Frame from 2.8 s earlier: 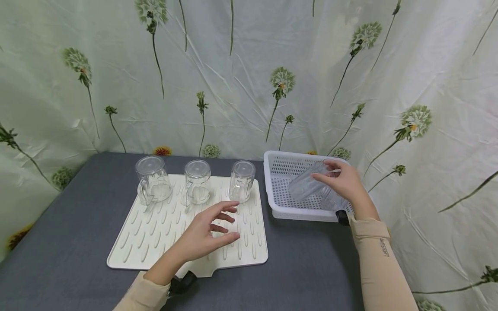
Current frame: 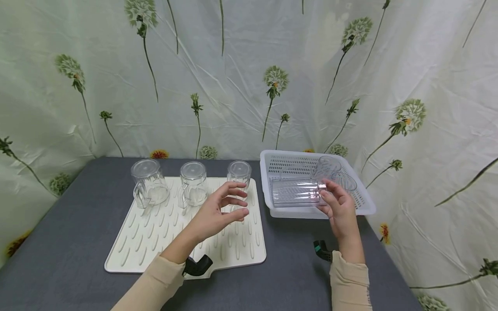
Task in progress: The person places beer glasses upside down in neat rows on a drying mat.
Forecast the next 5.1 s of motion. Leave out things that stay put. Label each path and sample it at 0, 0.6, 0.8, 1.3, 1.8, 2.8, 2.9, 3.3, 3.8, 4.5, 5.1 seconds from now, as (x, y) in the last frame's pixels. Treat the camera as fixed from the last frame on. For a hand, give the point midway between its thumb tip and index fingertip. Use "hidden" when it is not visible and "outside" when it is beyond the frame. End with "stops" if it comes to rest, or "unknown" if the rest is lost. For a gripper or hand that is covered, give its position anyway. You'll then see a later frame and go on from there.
clear glass beer mug: (298, 193) (287, 197) (284, 197) (280, 198) (277, 201) (271, 205) (270, 206) (268, 207) (265, 208) (259, 207) (252, 209)
left hand: (245, 199) (247, 199) (248, 198) (248, 196) (247, 195) (246, 196) (246, 196) (247, 198) (244, 199) (239, 196) (233, 195)
right hand: (320, 187) (309, 191) (306, 191) (303, 193) (301, 196) (292, 201) (291, 202) (289, 203) (285, 203) (281, 204) (282, 201)

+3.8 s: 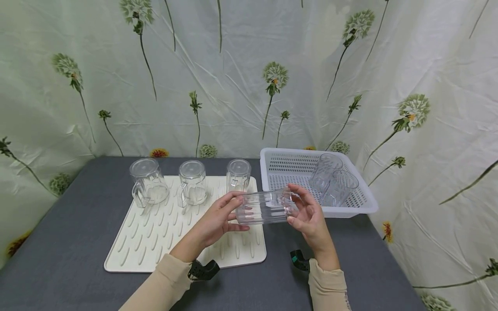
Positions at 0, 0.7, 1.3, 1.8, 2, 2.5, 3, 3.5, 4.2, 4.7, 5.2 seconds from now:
clear glass beer mug: (265, 207) (258, 206) (252, 209) (245, 208) (243, 207) (241, 207) (239, 208) (237, 210) (225, 211) (217, 210) (210, 211)
left hand: (244, 198) (238, 195) (232, 195) (225, 192) (224, 192) (220, 191) (218, 192) (218, 193) (207, 195) (199, 195) (193, 197)
right hand: (285, 202) (280, 203) (281, 200) (286, 196) (289, 195) (294, 193) (299, 190) (307, 187) (309, 182) (314, 180) (319, 177)

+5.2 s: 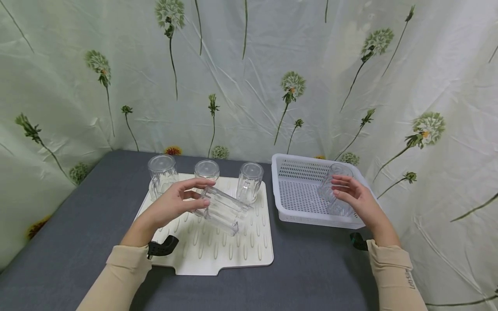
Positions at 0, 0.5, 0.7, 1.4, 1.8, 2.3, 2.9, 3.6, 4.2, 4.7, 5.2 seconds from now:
clear glass beer mug: (224, 210) (217, 209) (213, 208) (204, 207) (196, 207) (188, 206) (180, 206) (171, 208) (162, 211) (156, 211) (154, 213)
left hand: (209, 195) (202, 195) (198, 193) (187, 193) (180, 195) (172, 193) (165, 193) (155, 194) (146, 196) (141, 196) (141, 199)
right hand: (331, 185) (334, 186) (335, 186) (340, 184) (344, 181) (351, 180) (355, 180) (360, 185) (358, 188) (357, 188) (354, 189)

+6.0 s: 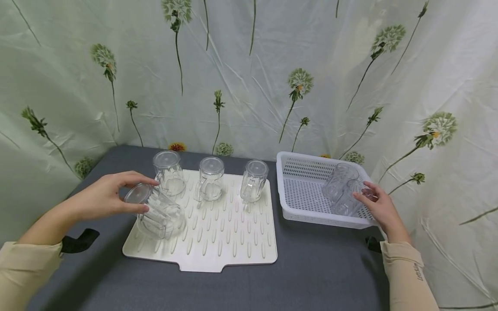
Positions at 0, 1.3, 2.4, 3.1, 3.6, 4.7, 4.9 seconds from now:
left hand: (149, 198) (154, 207) (146, 198) (142, 196) (143, 196) (134, 198) (133, 197)

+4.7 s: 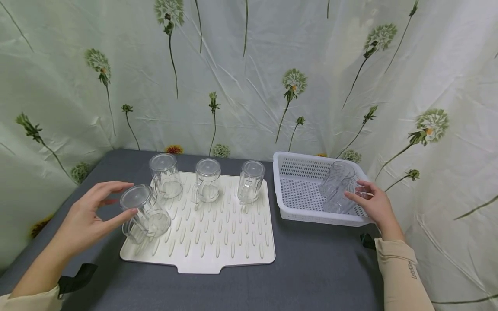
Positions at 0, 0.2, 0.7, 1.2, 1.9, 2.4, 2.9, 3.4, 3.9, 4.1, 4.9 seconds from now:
left hand: (131, 201) (129, 200) (130, 201) (135, 200) (139, 202) (142, 202) (142, 202) (147, 202) (153, 202) (155, 201) (165, 202)
right hand: (351, 187) (352, 187) (359, 185) (362, 185) (365, 186) (366, 185) (368, 185) (368, 184) (365, 184) (363, 184) (358, 184)

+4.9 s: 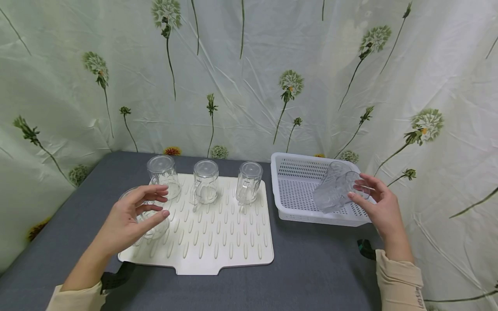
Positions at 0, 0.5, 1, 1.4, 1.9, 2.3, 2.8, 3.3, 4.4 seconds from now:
clear glass beer mug: (337, 192) (333, 192) (328, 192) (324, 192) (319, 193) (315, 193) (307, 193) (300, 194) (288, 196)
left hand: (163, 203) (169, 204) (173, 201) (176, 202) (180, 203) (183, 202) (187, 203) (189, 203) (196, 204)
right hand: (355, 184) (350, 184) (346, 184) (343, 184) (339, 184) (335, 184) (327, 185) (322, 187) (312, 189)

